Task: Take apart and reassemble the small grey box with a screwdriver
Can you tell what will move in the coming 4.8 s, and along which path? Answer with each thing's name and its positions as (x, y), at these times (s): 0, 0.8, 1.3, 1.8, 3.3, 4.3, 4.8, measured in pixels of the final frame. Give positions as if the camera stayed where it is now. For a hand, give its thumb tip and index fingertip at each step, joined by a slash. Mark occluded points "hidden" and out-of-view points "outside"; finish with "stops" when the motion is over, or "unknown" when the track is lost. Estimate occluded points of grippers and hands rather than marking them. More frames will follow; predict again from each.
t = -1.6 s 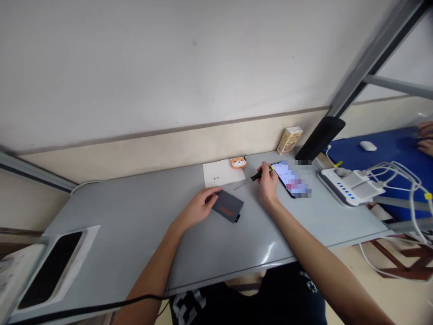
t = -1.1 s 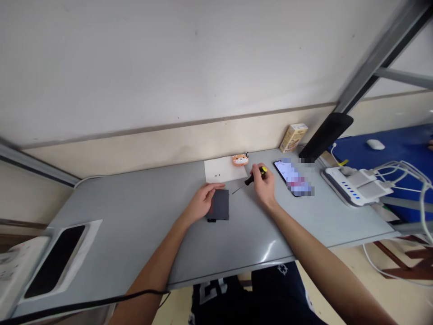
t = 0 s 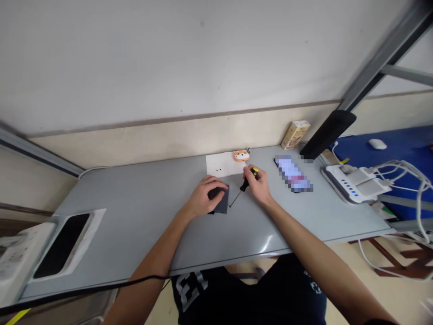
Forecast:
small grey box: (219, 200) (216, 199) (216, 199) (217, 199) (233, 193) (229, 195) (230, 194)
grey box lid: (219, 200) (217, 198) (217, 198) (218, 198) (234, 191) (249, 190) (249, 190)
black and yellow screwdriver: (246, 184) (255, 173) (261, 169) (261, 170) (261, 180) (260, 179) (250, 179)
left hand: (224, 193)/(229, 191) (220, 180)/(220, 181) (214, 172)/(214, 172) (216, 209)/(223, 186) (231, 205)/(230, 186) stops
right hand: (245, 167)/(246, 180) (261, 156)/(257, 167) (268, 154)/(263, 164) (268, 154)/(263, 164) (262, 166)/(262, 178) (259, 166)/(260, 177) (246, 171)/(249, 173)

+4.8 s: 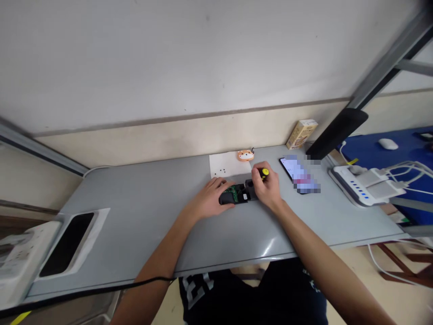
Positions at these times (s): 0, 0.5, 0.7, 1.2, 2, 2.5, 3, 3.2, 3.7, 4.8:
black and yellow screwdriver: (256, 180) (254, 171) (248, 169) (250, 167) (247, 167) (249, 167) (253, 166) (247, 166) (251, 166) (251, 168)
left hand: (232, 206)/(236, 185) (237, 204)/(239, 194) stops
right hand: (252, 172)/(254, 174) (261, 160)/(255, 161) (252, 153)/(251, 160) (262, 149)/(252, 157) (257, 151)/(250, 158) (258, 151)/(252, 158) (261, 151)/(255, 157) (257, 152)/(249, 155) (258, 154)/(254, 158) (259, 153)/(254, 159)

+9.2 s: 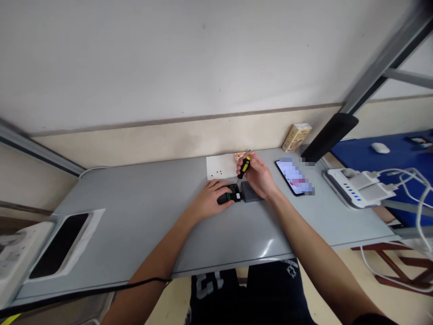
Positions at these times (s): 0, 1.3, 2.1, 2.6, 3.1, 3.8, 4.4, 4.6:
right hand: (253, 155)/(247, 160) (254, 153)/(247, 159) (252, 156)/(249, 161) (257, 151)/(247, 162) (257, 154)/(245, 167) stops

